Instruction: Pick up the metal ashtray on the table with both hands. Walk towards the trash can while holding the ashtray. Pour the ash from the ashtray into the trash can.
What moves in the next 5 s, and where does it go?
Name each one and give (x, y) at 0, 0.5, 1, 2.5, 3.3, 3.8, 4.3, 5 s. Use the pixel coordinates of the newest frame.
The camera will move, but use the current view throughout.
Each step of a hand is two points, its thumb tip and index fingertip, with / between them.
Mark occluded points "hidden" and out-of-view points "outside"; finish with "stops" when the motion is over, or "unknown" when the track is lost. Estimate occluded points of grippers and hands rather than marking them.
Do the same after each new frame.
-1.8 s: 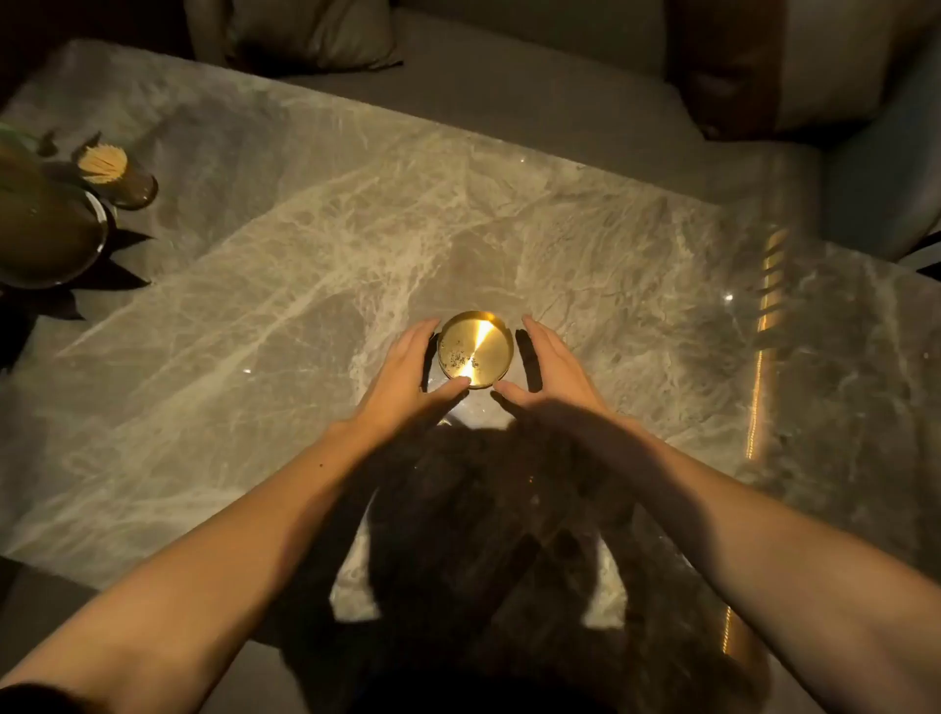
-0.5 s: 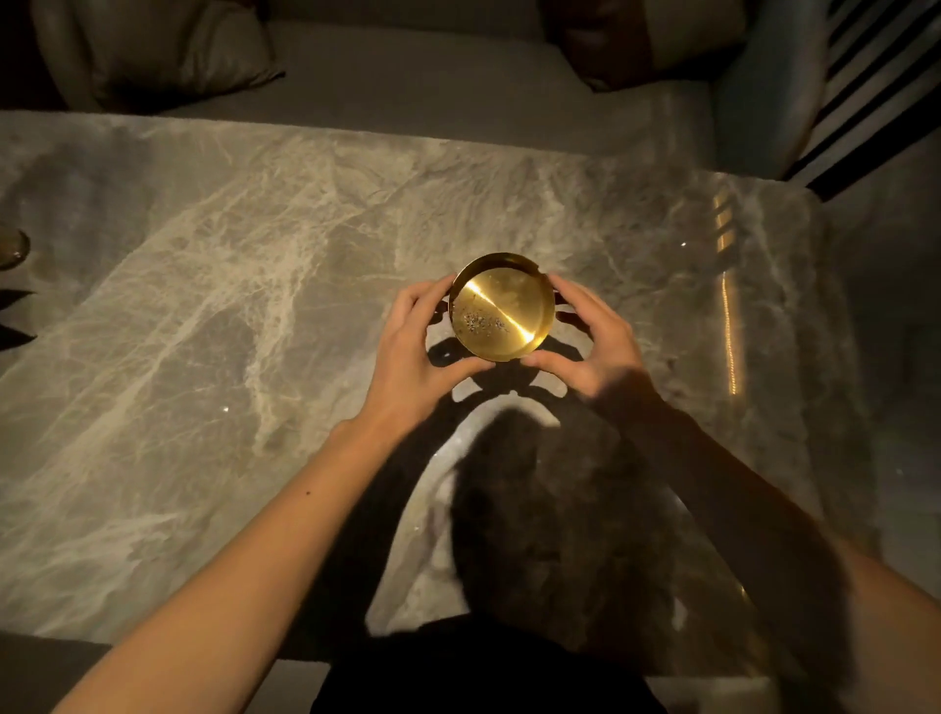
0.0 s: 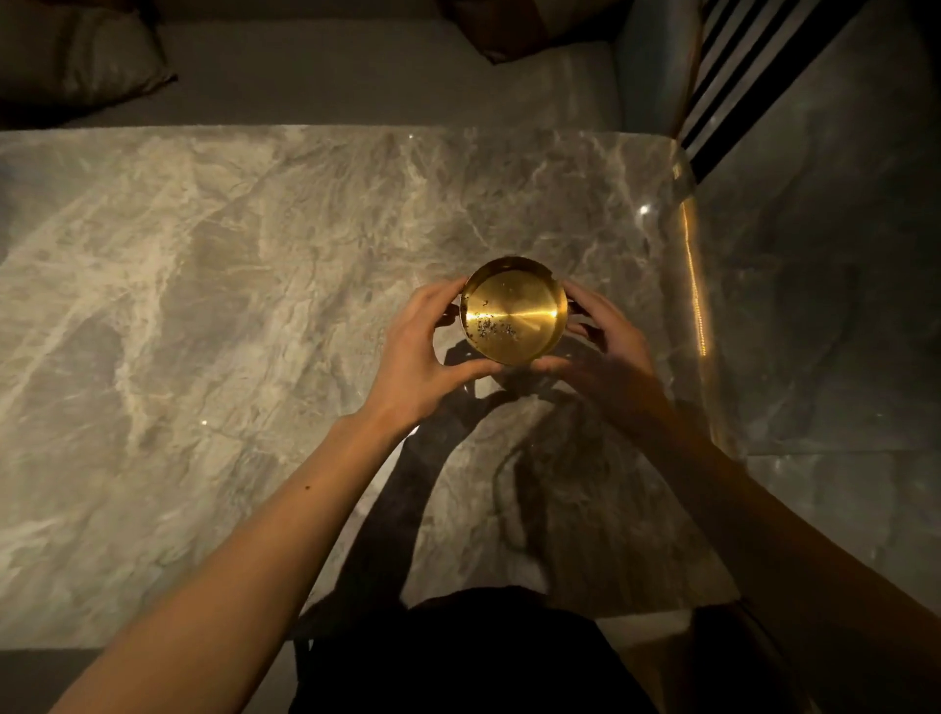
round gold metal ashtray: (513, 311) (528, 327) (669, 338) (828, 384) (709, 399) (668, 403) (656, 398) (657, 397)
left hand: (507, 367)/(476, 281) (503, 378)/(485, 300) (641, 395)/(614, 320) (834, 407)/(799, 372) (710, 410)/(705, 398) (667, 405)/(653, 403) (642, 393)/(646, 401) (642, 394)/(633, 394)
right hand: (530, 368)/(553, 284) (534, 386)/(586, 298) (695, 391)/(714, 323) (841, 407)/(829, 373) (719, 409)/(713, 393) (680, 403)/(676, 400) (673, 395)/(666, 398) (674, 395)/(667, 389)

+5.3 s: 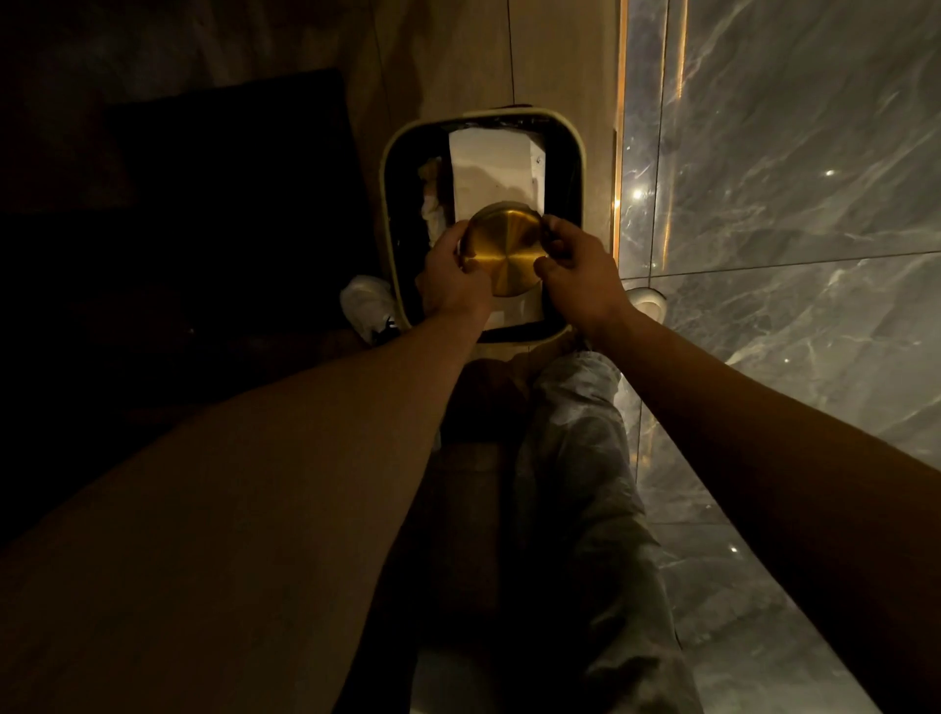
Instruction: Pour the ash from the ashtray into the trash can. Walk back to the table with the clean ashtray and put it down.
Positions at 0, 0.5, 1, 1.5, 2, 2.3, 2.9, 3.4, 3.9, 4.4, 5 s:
round gold metal ashtray: (506, 250) (511, 248) (514, 254) (517, 263) (516, 262) (515, 270) (513, 268) (503, 246) (521, 233) (540, 284) (621, 333)
left hand: (468, 268)/(464, 225) (511, 279)/(468, 222) (532, 311)/(480, 214) (540, 318)/(496, 223) (537, 321)/(496, 230) (543, 326)/(498, 238) (539, 324)/(493, 232) (531, 306)/(496, 213) (540, 296)/(503, 199) (551, 268)/(538, 272) (615, 364)/(591, 263)
right hand: (538, 258)/(535, 222) (545, 259)/(546, 216) (540, 250)/(534, 218) (530, 273)/(537, 203) (517, 315)/(511, 243) (525, 322)/(516, 249) (526, 320)/(514, 248) (516, 277)/(519, 206) (578, 244)/(551, 228) (597, 245)/(573, 241) (716, 299)/(708, 310)

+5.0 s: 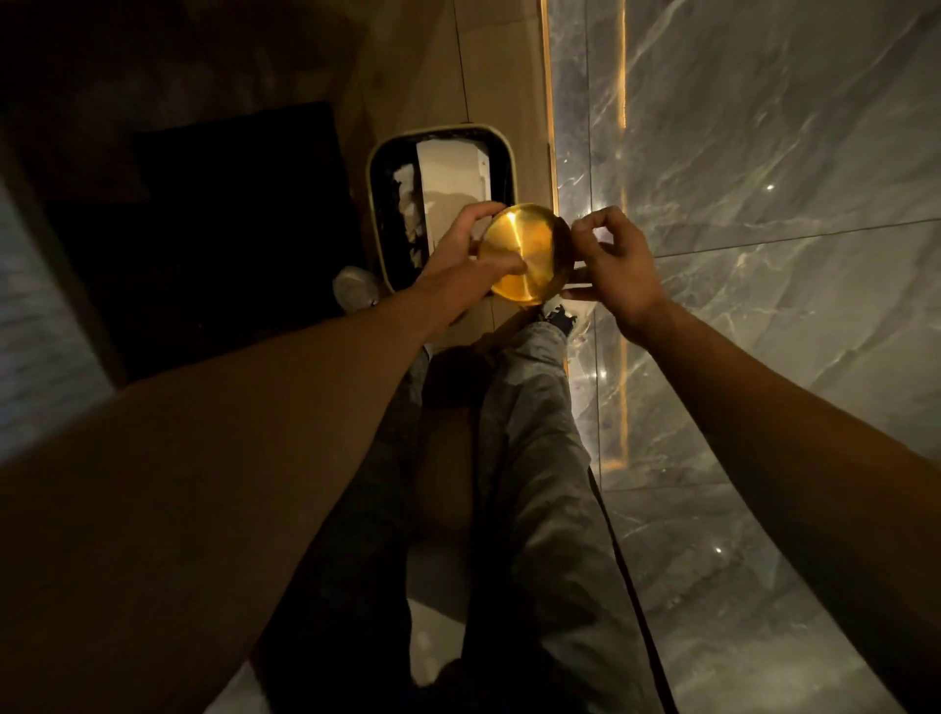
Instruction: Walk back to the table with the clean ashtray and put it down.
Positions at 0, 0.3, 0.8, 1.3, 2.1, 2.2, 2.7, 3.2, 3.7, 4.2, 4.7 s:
round gold metal ashtray: (525, 253) (560, 212) (185, 172) hidden outside outside outside outside outside outside outside
left hand: (521, 270)/(505, 212) (558, 305)/(525, 142) (231, 526)/outside unknown
right hand: (575, 225)/(575, 236) (633, 202)/(621, 179) (340, 507)/outside unknown

